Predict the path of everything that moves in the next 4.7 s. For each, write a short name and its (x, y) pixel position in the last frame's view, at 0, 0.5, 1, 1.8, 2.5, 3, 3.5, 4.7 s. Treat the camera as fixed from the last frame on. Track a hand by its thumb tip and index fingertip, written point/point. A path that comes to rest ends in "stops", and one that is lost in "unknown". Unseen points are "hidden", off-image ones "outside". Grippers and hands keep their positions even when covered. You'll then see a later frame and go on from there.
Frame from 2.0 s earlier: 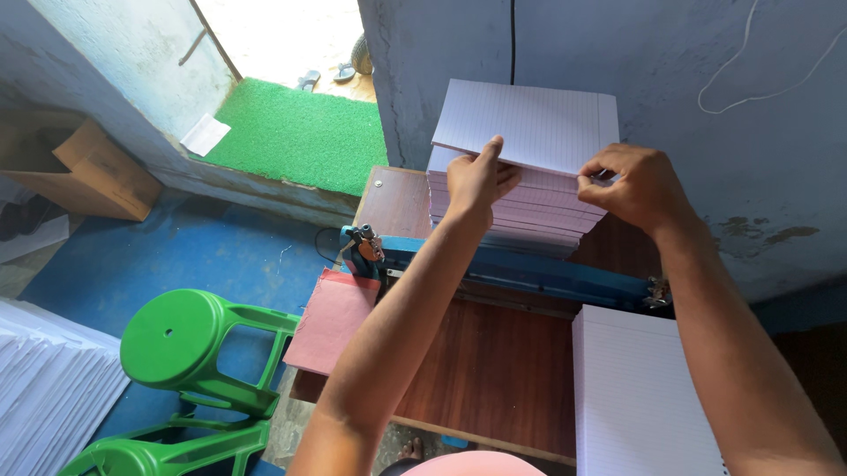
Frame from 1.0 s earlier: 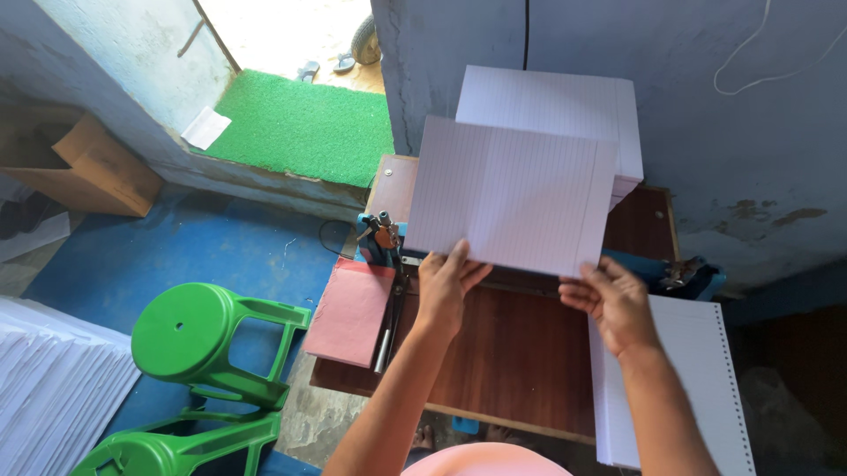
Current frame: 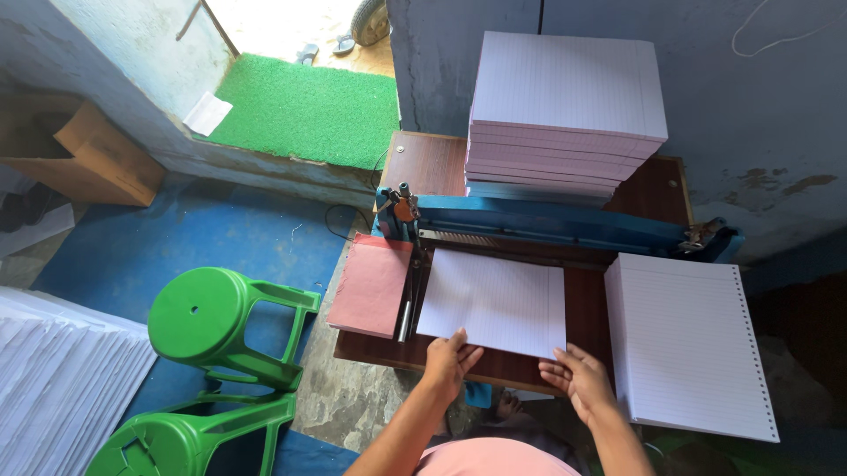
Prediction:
bundle of lined paper sheets: (492, 303) (493, 286) stops
left hand: (460, 329)/(468, 337) (466, 304)/(475, 309) (460, 302)/(468, 307) (460, 305)/(453, 320) (456, 315)/(460, 320) stops
right hand: (557, 348)/(550, 346) (553, 315)/(548, 316) (543, 314)/(537, 315) (535, 294)/(547, 290) (525, 289)/(545, 289) (521, 288)/(541, 289) (520, 291)/(543, 287) (549, 300)/(552, 283)

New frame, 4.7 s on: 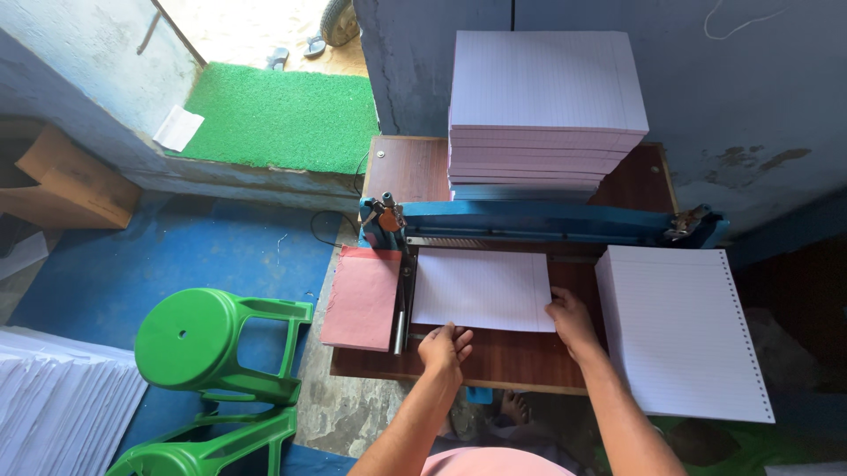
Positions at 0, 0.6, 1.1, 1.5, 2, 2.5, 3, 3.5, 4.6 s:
bundle of lined paper sheets: (482, 290) (488, 299) (495, 302) (516, 284) (547, 280) (671, 326) (704, 334) (704, 328) (696, 328)
left hand: (448, 322)/(452, 324) (466, 347)/(466, 354) (494, 341)/(507, 319) (490, 299)/(503, 286) (497, 267)/(499, 260) (617, 302)/(602, 292) (639, 317)/(626, 299) (636, 314)/(616, 294) (663, 318)/(638, 309)
right hand: (542, 299)/(544, 281) (547, 327)/(544, 326) (561, 328)/(559, 328) (573, 295)/(567, 286) (608, 288)/(598, 283) (728, 324)/(719, 321) (754, 336)/(757, 334) (746, 327)/(750, 322) (743, 310)/(733, 318)

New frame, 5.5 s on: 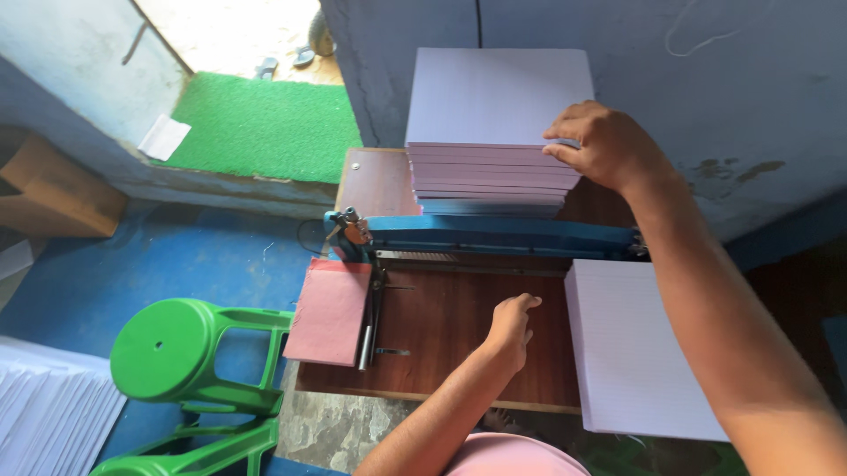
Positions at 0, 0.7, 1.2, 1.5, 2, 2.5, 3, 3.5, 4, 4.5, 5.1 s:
bundle of lined paper sheets: (502, 97) (501, 94) (498, 91) (498, 89) (498, 91) (501, 97) (493, 138) (489, 175) (460, 288) (456, 324) (448, 303)
left hand: (536, 301)/(526, 298) (517, 304)/(508, 299) (512, 195)/(520, 186) (500, 155)/(510, 135) (490, 128)/(496, 130) (476, 125)/(488, 138) (459, 181)/(472, 193) (414, 216)/(420, 213) (398, 329)/(399, 318) (408, 352)/(414, 354) (406, 323)/(411, 321)
right hand: (540, 148)/(544, 133) (544, 140)/(548, 136) (547, 132)/(551, 133) (549, 130)/(551, 128) (550, 132)/(550, 127) (577, 143)/(582, 156) (572, 174)/(564, 182) (555, 237)/(546, 228) (523, 345)/(514, 332) (508, 365)/(504, 365) (495, 325)/(492, 327)

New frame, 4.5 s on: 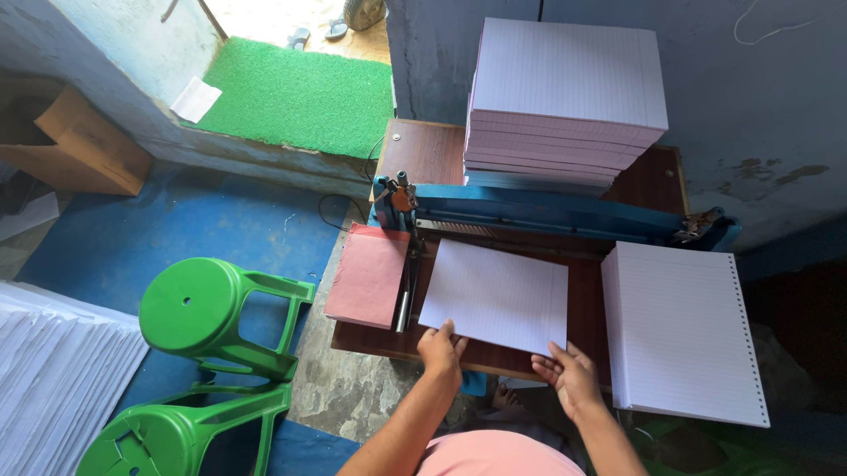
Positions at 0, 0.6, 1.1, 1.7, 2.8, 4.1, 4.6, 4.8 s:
bundle of lined paper sheets: (496, 296) (489, 275) stops
left hand: (447, 319)/(453, 322) (447, 291)/(451, 290) (442, 287)/(444, 289) (458, 304)/(456, 307) (460, 312)/(466, 310) stops
right hand: (550, 337)/(544, 338) (540, 297)/(535, 299) (533, 296)/(526, 299) (534, 296)/(532, 296) (521, 314)/(542, 288) stops

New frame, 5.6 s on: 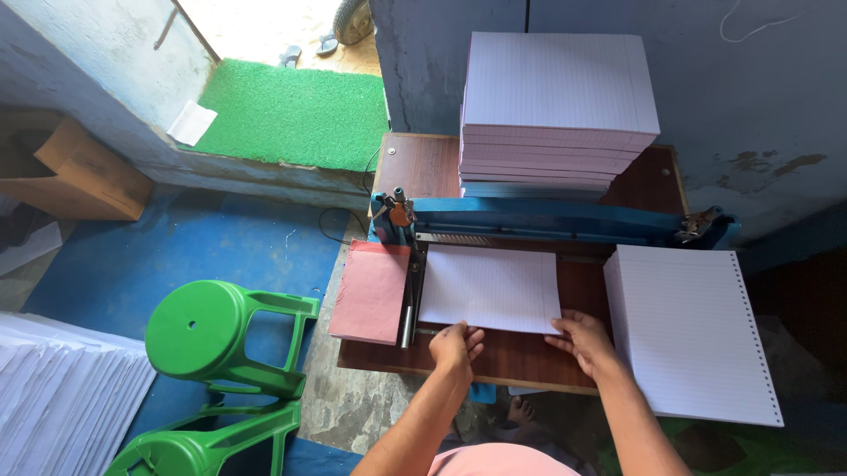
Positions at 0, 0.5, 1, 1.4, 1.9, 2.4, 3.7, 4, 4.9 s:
bundle of lined paper sheets: (490, 288) (495, 310) (500, 303) (541, 279) (592, 280) (708, 331) stops
left hand: (461, 322)/(468, 324) (476, 356)/(480, 368) (500, 339)/(513, 317) (512, 289)/(521, 272) (544, 265)/(547, 257) (644, 308)/(635, 307) (659, 306)/(629, 290) (677, 312)/(637, 314) (683, 323)/(644, 317)
right hand: (548, 313)/(545, 308) (555, 345)/(556, 342) (566, 335)/(564, 333) (579, 297)/(581, 283) (637, 308)/(636, 296) (744, 346)/(748, 333) (745, 340)/(761, 342) (781, 309)/(737, 320) (750, 317)/(739, 325)

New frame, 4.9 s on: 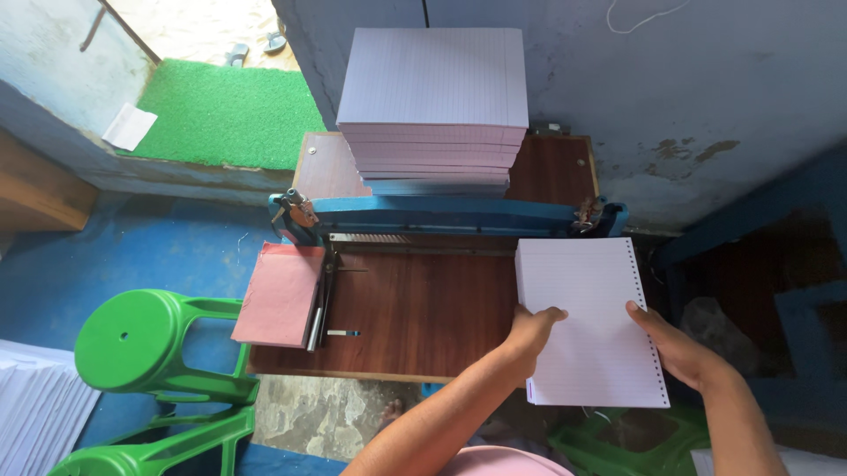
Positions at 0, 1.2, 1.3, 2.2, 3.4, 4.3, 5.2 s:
bundle of lined paper sheets: (590, 321) (551, 316) stops
left hand: (564, 313)/(538, 307) (425, 200)/(436, 200) (399, 182)/(411, 180) (329, 129)/(345, 123) (319, 89)/(331, 102) (339, 109)/(338, 93) (394, 126)/(403, 130)
right hand: (629, 303)/(634, 311) (490, 150)/(502, 127) (466, 140)/(475, 112) (452, 143)/(462, 114) (449, 145)/(462, 114) (526, 95)/(533, 108) (517, 86)/(519, 89)

